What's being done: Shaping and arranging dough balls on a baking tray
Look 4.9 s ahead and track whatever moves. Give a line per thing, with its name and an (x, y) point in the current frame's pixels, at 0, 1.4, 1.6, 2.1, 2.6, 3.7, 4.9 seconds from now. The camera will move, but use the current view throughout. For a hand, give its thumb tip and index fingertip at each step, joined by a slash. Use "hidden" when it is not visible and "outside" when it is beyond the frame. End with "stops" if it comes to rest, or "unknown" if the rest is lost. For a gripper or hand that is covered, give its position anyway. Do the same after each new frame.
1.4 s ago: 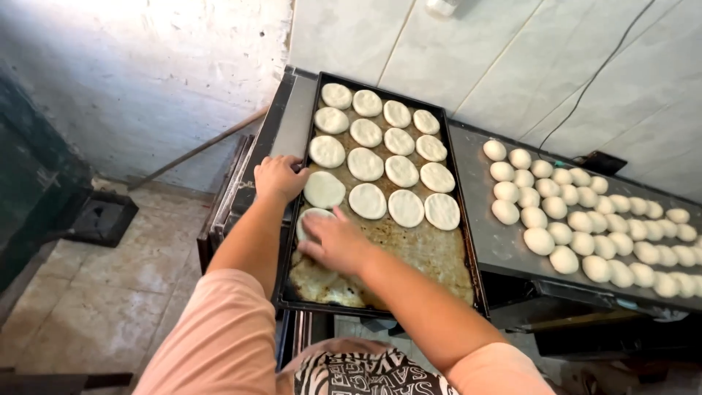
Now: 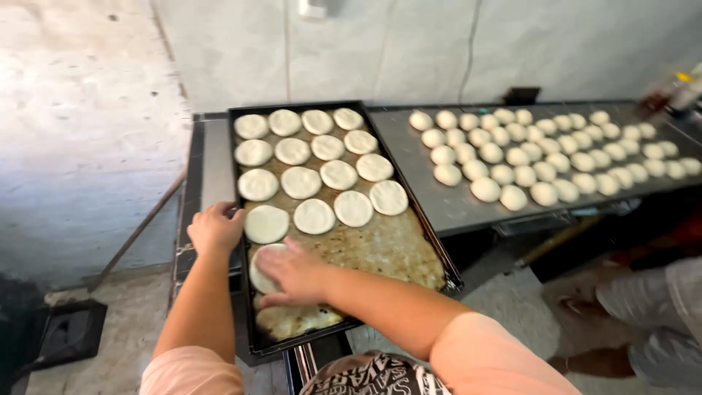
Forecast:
white dough ball: (446, 174) (456, 174) (464, 177) (420, 252) (325, 257) (307, 254) (313, 260)
left hand: (242, 211)/(233, 208) (465, 173)/(442, 171) (469, 183)/(458, 171) (434, 260)/(414, 234) (326, 257)/(304, 235) (237, 223)/(230, 218) (237, 223)/(229, 219)
right hand: (261, 312)/(255, 265) (543, 281)/(547, 292) (541, 286)/(544, 296) (425, 269)/(415, 242) (325, 257)/(329, 245) (300, 285)/(295, 253) (311, 300)/(296, 277)

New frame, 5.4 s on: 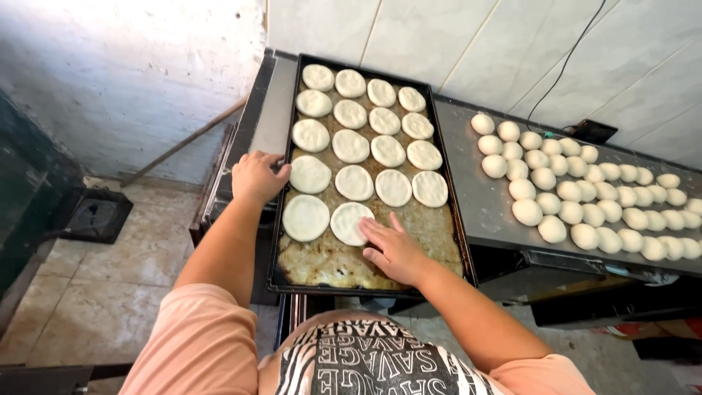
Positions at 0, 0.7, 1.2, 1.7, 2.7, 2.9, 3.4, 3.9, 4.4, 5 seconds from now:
white dough ball: (495, 166) (495, 166) (495, 169) (492, 176) (396, 234) (397, 232) (399, 229) (397, 227) (399, 227) (394, 231)
right hand: (357, 257)/(353, 230) (327, 259)/(332, 220) (506, 160)/(504, 155) (496, 174)/(500, 166) (395, 235)/(395, 218) (398, 231)/(402, 213) (399, 246)/(398, 222) (389, 248)/(391, 219) (402, 263)/(398, 234) (381, 262)/(376, 236)

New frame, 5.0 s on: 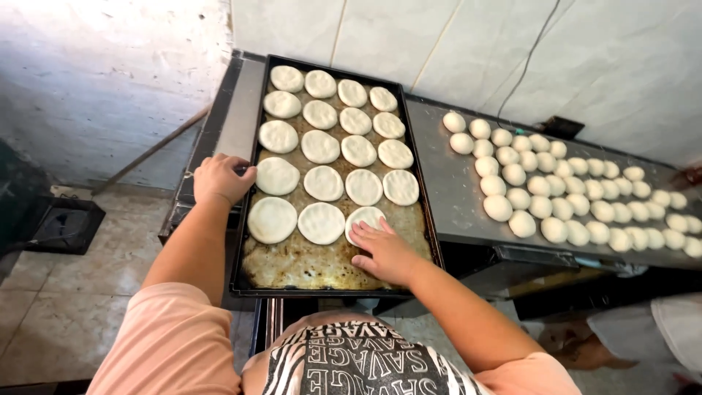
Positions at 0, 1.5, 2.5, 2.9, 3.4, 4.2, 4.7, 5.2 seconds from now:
white dough ball: (462, 143) (462, 143) (462, 143) (462, 143) (471, 144) (420, 234) stops
left hand: (258, 166)/(248, 165) (258, 165)/(249, 164) (270, 144)/(257, 139) (461, 141)/(441, 133) (478, 151)/(464, 136) (429, 241)/(427, 223) (424, 266)/(427, 232) (432, 275)/(428, 228)
right hand: (352, 257)/(348, 231) (364, 237)/(373, 212) (484, 233)/(485, 236) (469, 238)/(479, 235) (475, 239)/(482, 232) (466, 245)/(475, 238) stops

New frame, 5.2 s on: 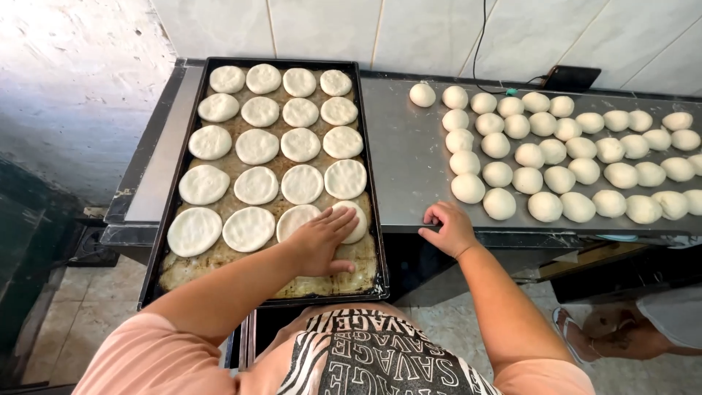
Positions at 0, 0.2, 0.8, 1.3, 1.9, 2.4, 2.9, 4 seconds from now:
white dough ball: (422, 95) (422, 95) (422, 95) (422, 95) (422, 95) (422, 95) (422, 95) (399, 166)
left hand: (358, 273)/(358, 221) (374, 261)/(363, 219) (368, 286)/(365, 237) (357, 272)/(346, 224) (367, 260)/(364, 216) (366, 283)/(357, 221) (401, 175)/(388, 146) (399, 178)/(401, 155)

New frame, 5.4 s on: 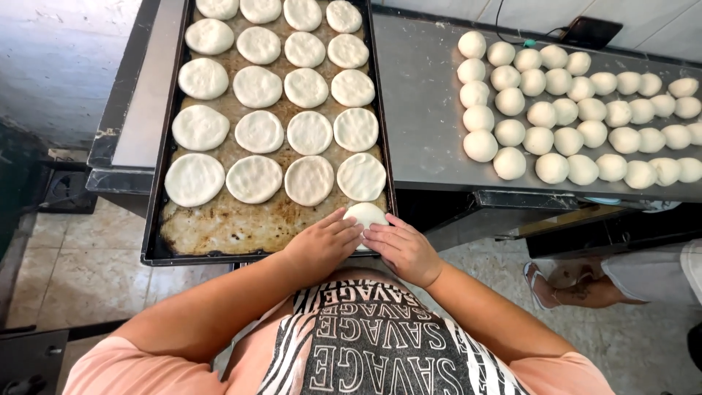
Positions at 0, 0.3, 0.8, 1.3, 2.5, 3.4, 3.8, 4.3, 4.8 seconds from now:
white dough ball: (480, 146) (480, 146) (480, 146) (480, 146) (480, 146) (480, 146) (467, 142) (443, 183) (411, 240)
left hand: (357, 258)/(360, 240) (346, 255)/(364, 225) (363, 282)/(365, 221) (340, 276)/(355, 240) (348, 283)/(355, 230) (420, 200)/(422, 185) (471, 128)/(459, 129) unknown
right hand: (374, 254)/(363, 244) (378, 252)/(366, 228) (374, 272)/(375, 219) (372, 276)/(370, 239) (370, 275)/(379, 227) (433, 267)/(438, 262) outside outside (433, 284)/(442, 247)

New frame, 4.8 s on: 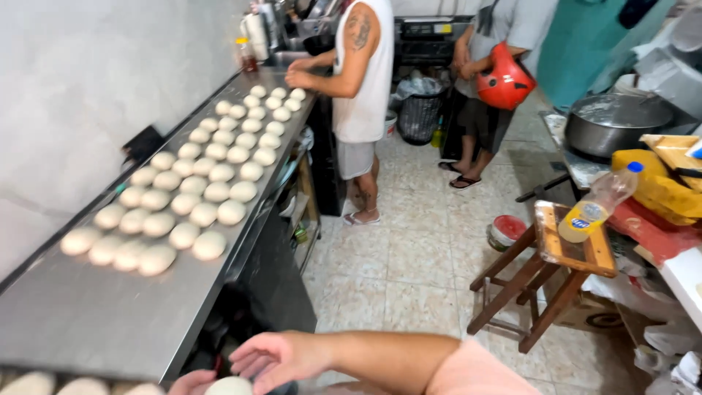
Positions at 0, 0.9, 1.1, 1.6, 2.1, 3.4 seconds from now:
white dough ball: (228, 387) outside outside outside outside outside
left hand: (232, 394)/(215, 374) outside outside outside outside outside
right hand: (265, 385)/(239, 359) outside outside outside outside outside

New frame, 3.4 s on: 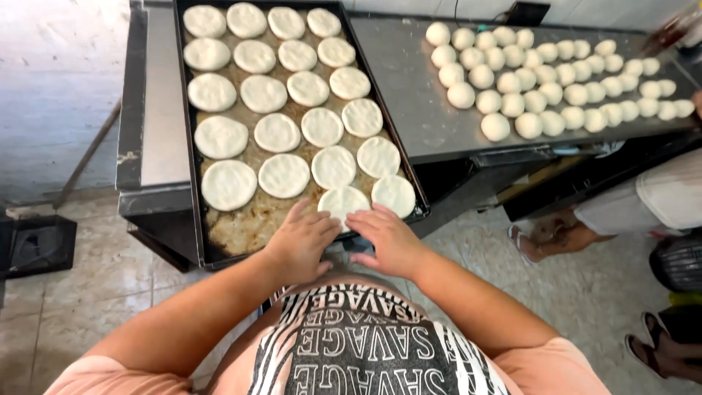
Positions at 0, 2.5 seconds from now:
left hand: (329, 266)/(338, 229) (336, 251)/(331, 200)
right hand: (347, 260)/(347, 223) (345, 247)/(345, 205)

